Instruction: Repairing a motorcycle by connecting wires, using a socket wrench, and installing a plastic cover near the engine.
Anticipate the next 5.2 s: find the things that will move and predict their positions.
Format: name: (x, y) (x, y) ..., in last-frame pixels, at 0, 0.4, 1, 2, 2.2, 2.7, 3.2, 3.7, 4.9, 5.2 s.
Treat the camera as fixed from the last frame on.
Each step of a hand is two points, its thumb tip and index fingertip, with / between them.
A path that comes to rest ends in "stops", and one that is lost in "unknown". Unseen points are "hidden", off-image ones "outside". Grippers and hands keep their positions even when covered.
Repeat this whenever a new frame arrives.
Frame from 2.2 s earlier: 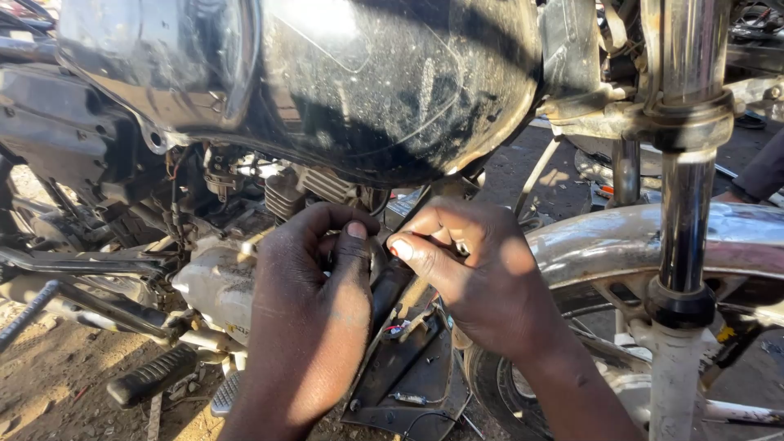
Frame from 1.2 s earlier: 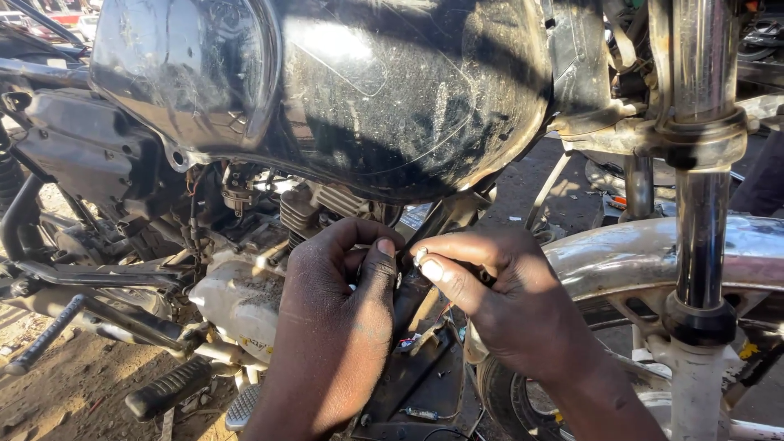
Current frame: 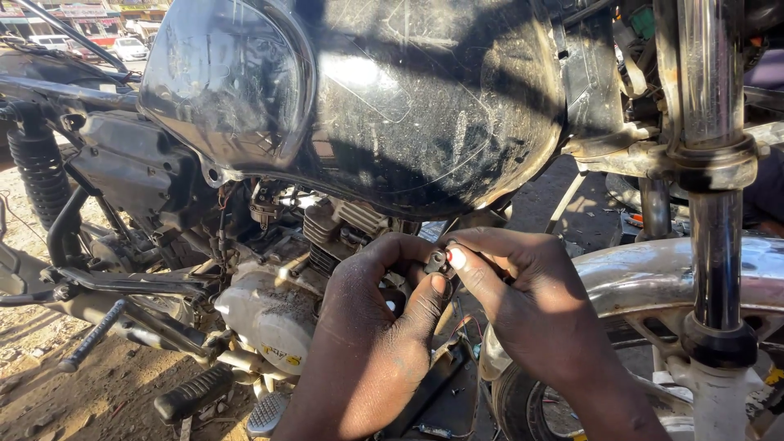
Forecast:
left hand: (437, 276)/(445, 267) (453, 288)/(442, 277) (453, 285)/(448, 263) stops
right hand: (449, 254)/(432, 274) (450, 257)/(452, 304) (512, 265)/(503, 247) (456, 261)/(454, 232) (449, 262)/(451, 238) (446, 267)/(443, 242) (451, 267)/(435, 274) (454, 265)/(443, 267) (453, 272)/(440, 258) (455, 269)/(446, 261)

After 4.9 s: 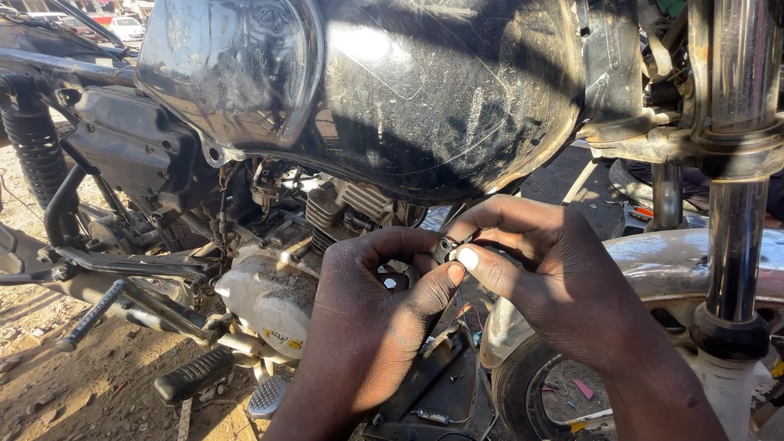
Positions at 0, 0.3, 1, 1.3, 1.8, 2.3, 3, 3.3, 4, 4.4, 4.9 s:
small black metal bracket with eyelets: (446, 250) (447, 248) (450, 247) (450, 248) (452, 246) (452, 244) (454, 243) (453, 247) (461, 246) stops
left hand: (463, 267)/(458, 259) (462, 268)/(452, 265) (457, 270)/(450, 265) (457, 272)/(445, 264) (459, 271)/(443, 267) (460, 268)/(449, 262) (457, 268)/(448, 259) (456, 268)/(447, 259) (459, 270)/(448, 261) (456, 271)/(446, 267) (457, 269)/(446, 260)
right hand: (464, 258)/(450, 244) (466, 255)/(456, 247) (470, 244)/(447, 242) (463, 244)/(448, 255) (465, 252)/(448, 247) (460, 255)/(453, 250) (462, 253)/(457, 248) (464, 237)/(450, 251) (487, 216)/(473, 192) (476, 239)/(448, 201) (480, 244)/(453, 207)

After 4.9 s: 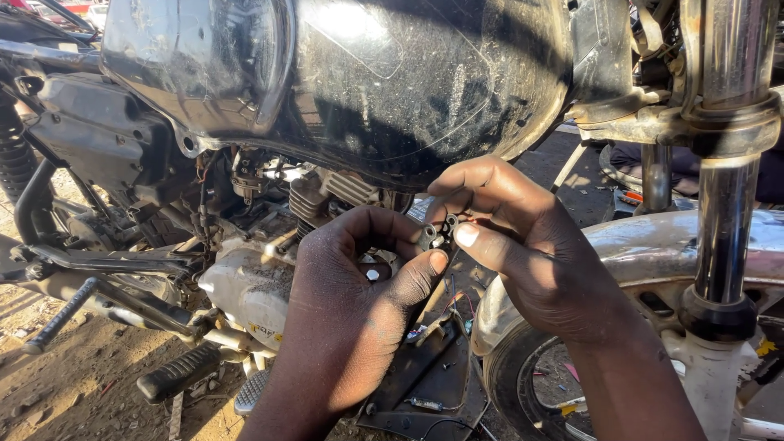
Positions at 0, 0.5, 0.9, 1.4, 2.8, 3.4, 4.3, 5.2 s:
left hand: (438, 258)/(426, 249) (440, 259)/(427, 249) (441, 259)/(430, 251) (439, 264)/(428, 254) (435, 264)/(424, 260) (434, 263)/(429, 246) (441, 260)/(409, 233) (434, 264)/(406, 232)
right hand: (460, 231)/(432, 194) (458, 242)/(427, 203) (462, 237)/(437, 199) (466, 233)/(432, 198) (444, 239)/(425, 205) (439, 242)/(430, 218) (444, 231)/(430, 246) (444, 232)/(428, 250)

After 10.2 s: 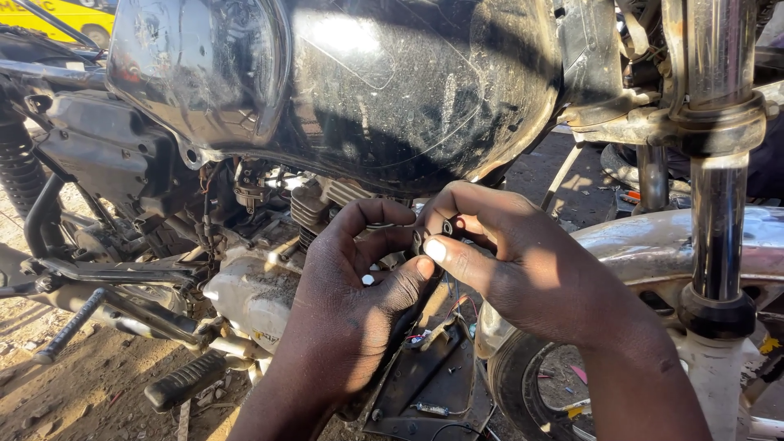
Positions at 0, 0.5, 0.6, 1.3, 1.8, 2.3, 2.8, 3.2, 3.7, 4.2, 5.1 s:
Y-shaped socket wrench: hidden hidden hidden hidden hidden hidden hidden hidden hidden (459, 403) (522, 211)
left hand: (431, 265)/(413, 225) (435, 266)/(413, 227) (434, 266)/(414, 225) (440, 267)/(413, 225) (431, 260)/(412, 222) (434, 264)/(409, 228) (438, 264)/(409, 231) (429, 269)/(402, 241) (446, 262)/(418, 226) (435, 264)/(425, 242) (431, 256)/(432, 227)
right hand: (434, 241)/(433, 255) (442, 242)/(426, 255) (448, 244)/(425, 252) (430, 226)/(442, 257) (447, 225)/(426, 233) (460, 217)/(425, 219) (502, 240)/(495, 263) (462, 422)/(462, 431) outside (436, 398)/(459, 409) (534, 220)/(484, 189)

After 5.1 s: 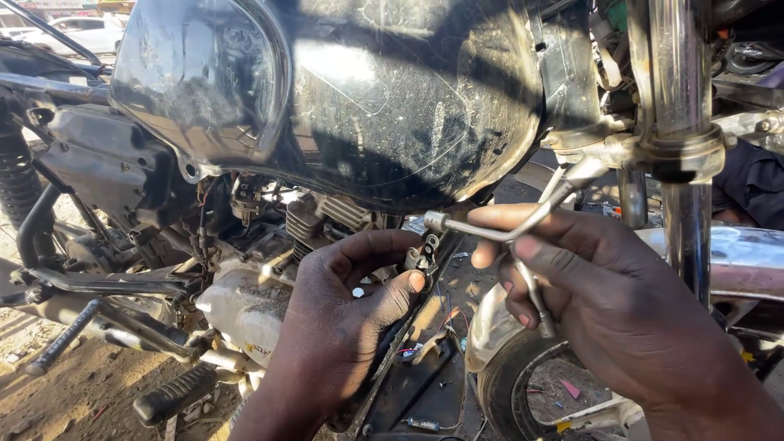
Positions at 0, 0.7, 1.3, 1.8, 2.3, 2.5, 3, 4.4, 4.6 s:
small black metal bracket with eyelets: (424, 254) (419, 263) (417, 262) (415, 263) (413, 264) (416, 264) (410, 266) (412, 276) (411, 276)
Y-shaped socket wrench: (510, 238) (511, 231) (424, 174) (430, 180) (395, 194) (421, 183) (397, 195) (397, 186) (410, 172)
left hand: (424, 278)/(425, 249) (420, 280)/(416, 245) (421, 282)/(416, 236) (424, 282)/(417, 244) (424, 283)/(424, 246) (425, 285)/(425, 245) (418, 287)/(416, 248) (400, 263)/(440, 267) (398, 264)/(447, 248)
right hand: (520, 246)/(474, 215) (508, 230)/(491, 231) (422, 165)/(438, 199) (404, 180)/(462, 189) (433, 202)/(407, 198) (397, 212)/(420, 211) (365, 198)/(397, 196) (379, 177)/(351, 164) (389, 163)/(375, 147)

